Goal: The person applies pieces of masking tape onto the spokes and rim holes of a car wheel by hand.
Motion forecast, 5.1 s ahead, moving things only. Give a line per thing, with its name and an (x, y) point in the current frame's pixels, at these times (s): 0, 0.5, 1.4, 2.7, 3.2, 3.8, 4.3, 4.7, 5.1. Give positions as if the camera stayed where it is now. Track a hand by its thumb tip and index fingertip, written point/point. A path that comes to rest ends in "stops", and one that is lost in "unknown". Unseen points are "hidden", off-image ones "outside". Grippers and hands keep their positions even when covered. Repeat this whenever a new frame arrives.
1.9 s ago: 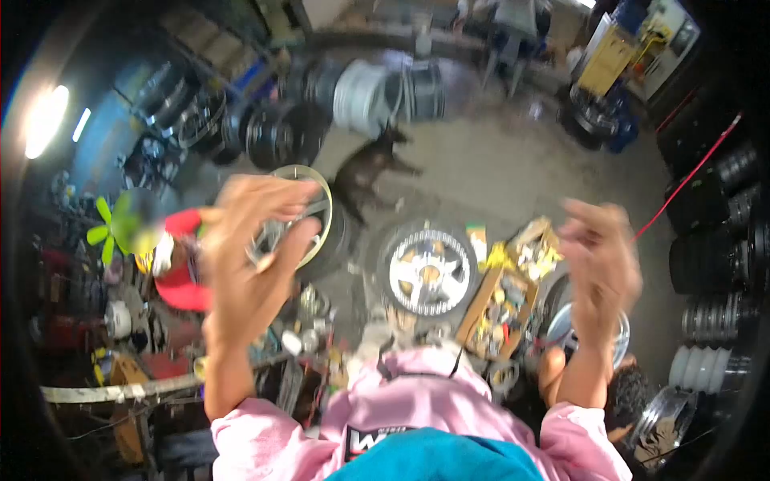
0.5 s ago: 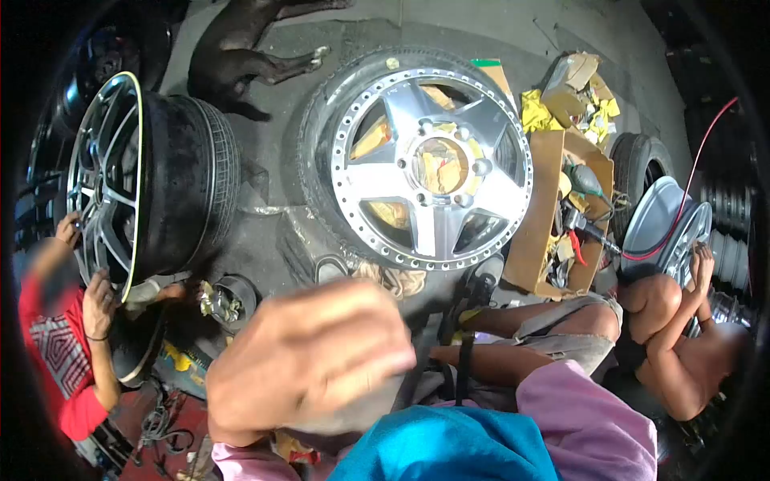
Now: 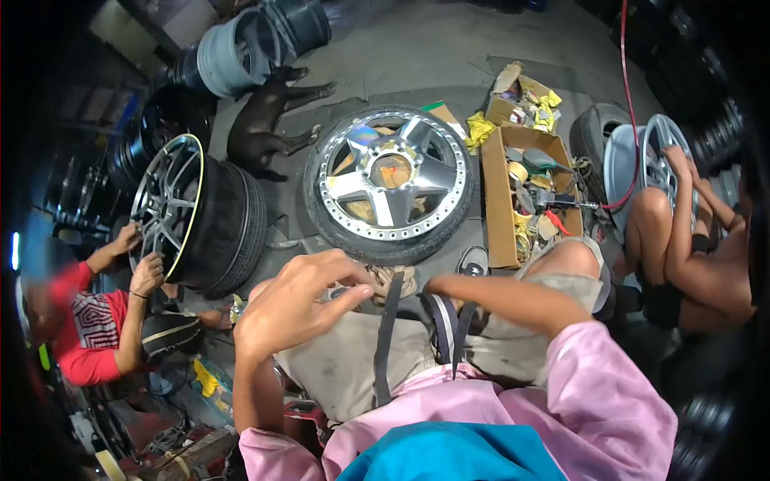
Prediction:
left hand: (362, 294)/(363, 283) outside (228, 360)/(229, 349) (386, 394)/(386, 390) (246, 331)/(249, 329) (537, 295)/(553, 282) (431, 180)/(430, 169) (370, 218)/(363, 212) (392, 326)/(384, 298)
right hand: (430, 305)/(435, 306) (514, 187)/(514, 189) (502, 212)/(505, 215) (479, 178)/(489, 184) (509, 174)/(511, 180) (479, 327)/(475, 325) (538, 243)/(541, 245) (542, 239)/(545, 243) (568, 207)/(566, 211)

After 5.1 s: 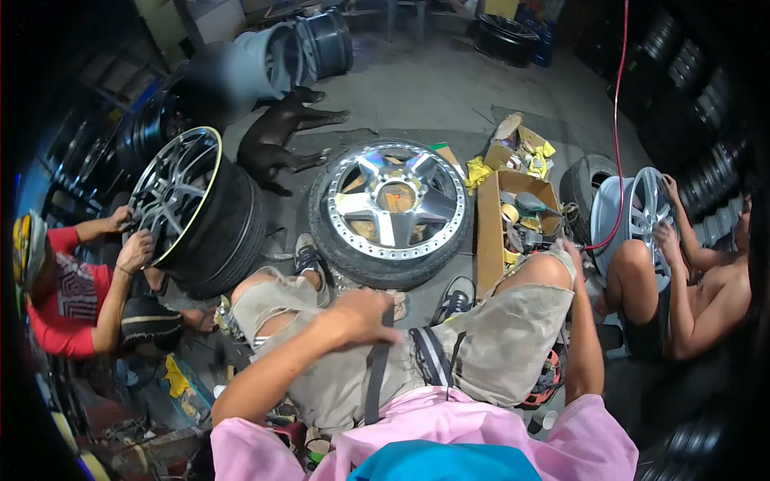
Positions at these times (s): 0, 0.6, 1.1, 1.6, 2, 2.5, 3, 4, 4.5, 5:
small metal blade tool: hidden (536, 182) (505, 174) (610, 100) (523, 167) (459, 217) (422, 246) (406, 248) (406, 242) (426, 232)
left hand: (392, 331)/(386, 306) (247, 394)/(240, 391) (238, 111)/(234, 103) (276, 99)/(284, 83) (298, 93)/(304, 66) (399, 230)/(410, 211) (370, 258)/(364, 258) (385, 240)/(386, 240) (384, 234)/(387, 237) (386, 236)/(384, 232)
right hand: (555, 244)/(553, 248) (545, 183)/(536, 183) (484, 180)/(493, 179) (622, 80)/(584, 77) (513, 140)/(498, 149) (451, 230)/(445, 225) (420, 256)/(415, 245) (411, 254)/(406, 242) (410, 249)/(405, 238) (426, 238)/(423, 225)

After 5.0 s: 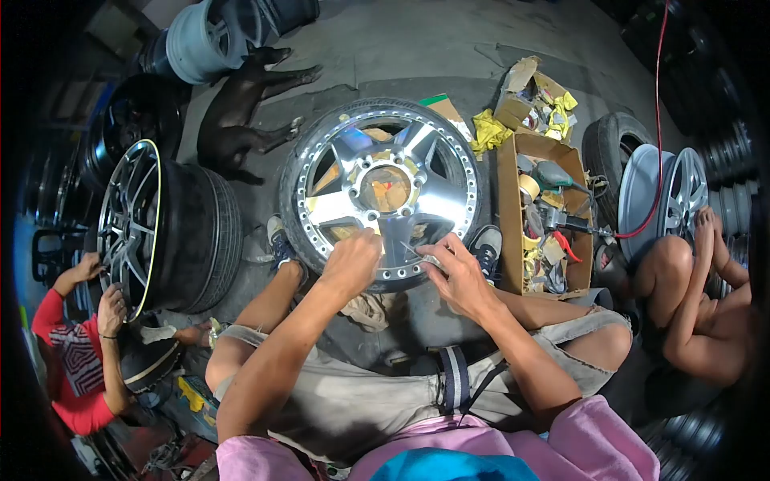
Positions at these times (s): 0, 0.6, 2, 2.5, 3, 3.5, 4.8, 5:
small metal blade tool: (427, 259) (477, 234) (482, 241) (476, 253) (479, 251) hidden hidden hidden
long strip of masking tape: hidden (238, 128) (263, 203) (274, 206) (318, 206) (317, 228) (255, 249) (235, 257)
short piece of masking tape: hidden hidden hidden hidden hidden hidden (401, 206) (412, 115)
left hand: (375, 255)/(372, 250) (208, 130)/(207, 135) (248, 195)/(252, 194) (288, 170)/(277, 167) (319, 183)/(324, 173) (323, 217)/(326, 209) (216, 196)/(224, 192) (208, 189)/(224, 174)
right hand: (427, 267)/(423, 250) (474, 241)/(479, 229) (474, 231)/(467, 246) (467, 241)/(460, 247) (469, 247)/(461, 245) (476, 224)/(466, 229) (412, 191)/(420, 187) (433, 107)/(445, 107)

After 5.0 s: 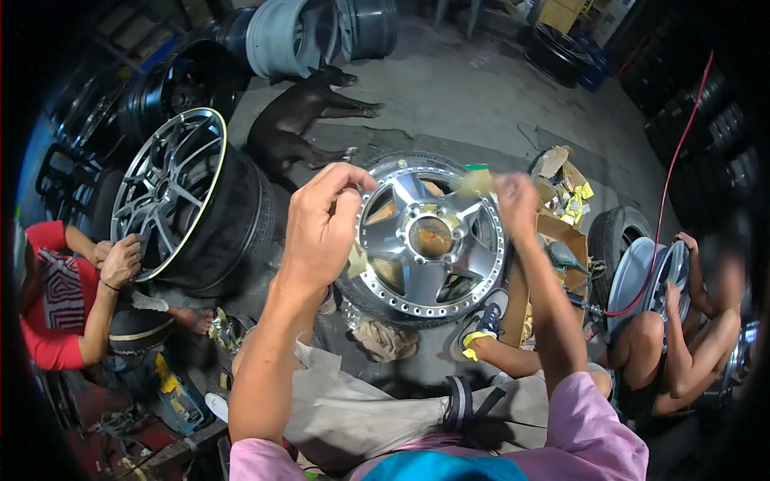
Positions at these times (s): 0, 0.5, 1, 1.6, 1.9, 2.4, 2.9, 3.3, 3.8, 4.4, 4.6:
small metal blade tool: hidden (470, 245) (526, 249) (464, 215) hidden hidden hidden (457, 218) (435, 227) (478, 229) (499, 240)
long strip of masking tape: (356, 259) (411, 222) (343, 195) (336, 196) (332, 197) (315, 194) (333, 197) (366, 226) hidden hidden hidden
short piece of masking tape: (476, 184) (420, 209) (379, 181) (378, 187) hidden hidden hidden hidden hidden hidden hidden
left hand: (353, 194)/(367, 187) (421, 182)/(427, 177) (353, 165)/(374, 163) (352, 190)/(377, 185) (325, 173)/(334, 198) (363, 164)/(355, 197) (376, 174)/(349, 200) (423, 244)/(424, 225) outside outside outside/(528, 480)
right hand: (496, 182)/(503, 184) (442, 260)/(452, 246) (520, 252)/(520, 245) (466, 218)/(474, 213) (467, 211)/(470, 207) (464, 209)/(464, 205) (452, 218)/(455, 219) (455, 226)/(462, 212) (448, 232)/(451, 226) (469, 225)/(470, 221) (485, 233)/(484, 232)

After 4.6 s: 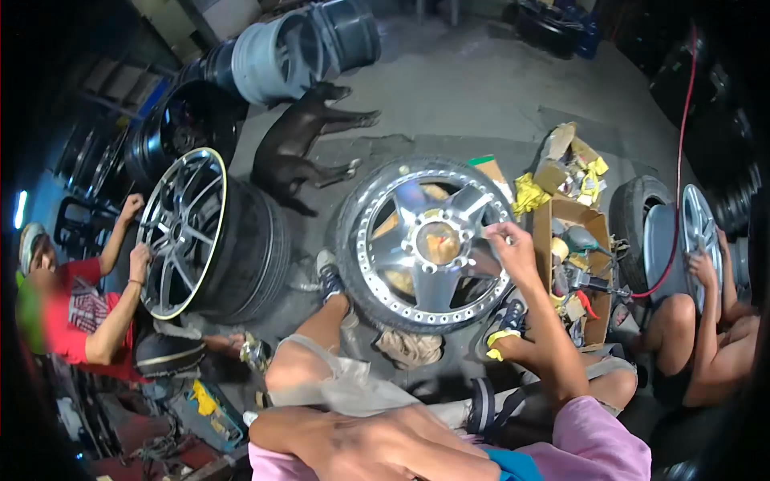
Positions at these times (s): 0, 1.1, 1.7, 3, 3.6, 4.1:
small metal blade tool: (505, 238) (471, 258) (448, 197) hidden hidden hidden
long strip of masking tape: hidden (403, 272) (323, 242) (331, 274) (345, 277) (360, 286)
left hand: outside (405, 280)/(397, 263) (341, 221)/(352, 226) (358, 258)/(355, 247) (366, 265)/(364, 256) (377, 278)/(375, 266)
right hand: (489, 232)/(489, 231) (453, 255)/(450, 255) (456, 208)/(454, 203) (451, 208)/(449, 203) (448, 207)/(446, 202) (439, 207)/(444, 205)

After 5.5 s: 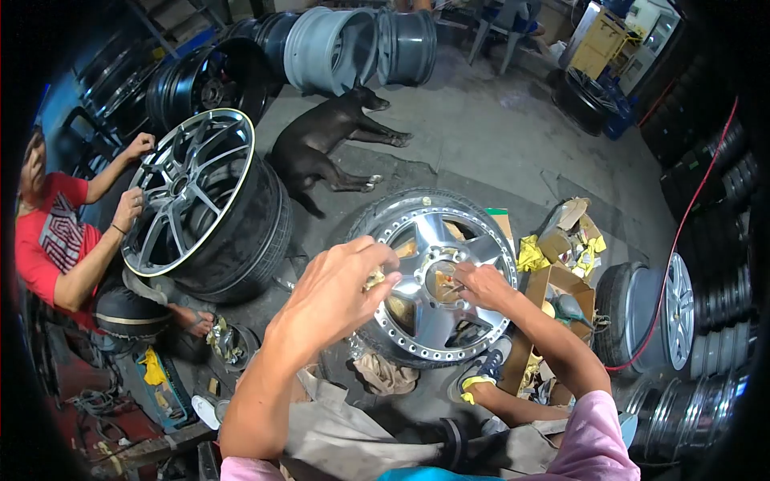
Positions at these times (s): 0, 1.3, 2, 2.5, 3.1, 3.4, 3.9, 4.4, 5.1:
small metal blade tool: (455, 284) (440, 251) (473, 259) (454, 255) (486, 298) (512, 314) (597, 358) (694, 407) hidden
long strip of masking tape: (374, 279) (382, 289) (413, 257) (390, 260) (434, 277) (457, 266) (417, 241) hidden hidden
small scrap of masking tape: hidden hidden hidden hidden (466, 289) (477, 297) (446, 204) hidden hidden
left hand: (393, 284)/(393, 267) (407, 278)/(403, 266) (430, 277)/(425, 229) (408, 273)/(402, 243) (455, 294)/(453, 276) (479, 279)/(476, 281) (415, 235)/(444, 230) unknown
right hand: (464, 291)/(461, 279) (443, 254)/(450, 248) (462, 267)/(474, 261) (451, 253)/(460, 249) (462, 299)/(467, 297) (483, 315)/(491, 319) (544, 310)/(530, 305) (716, 387)/(687, 392) unknown

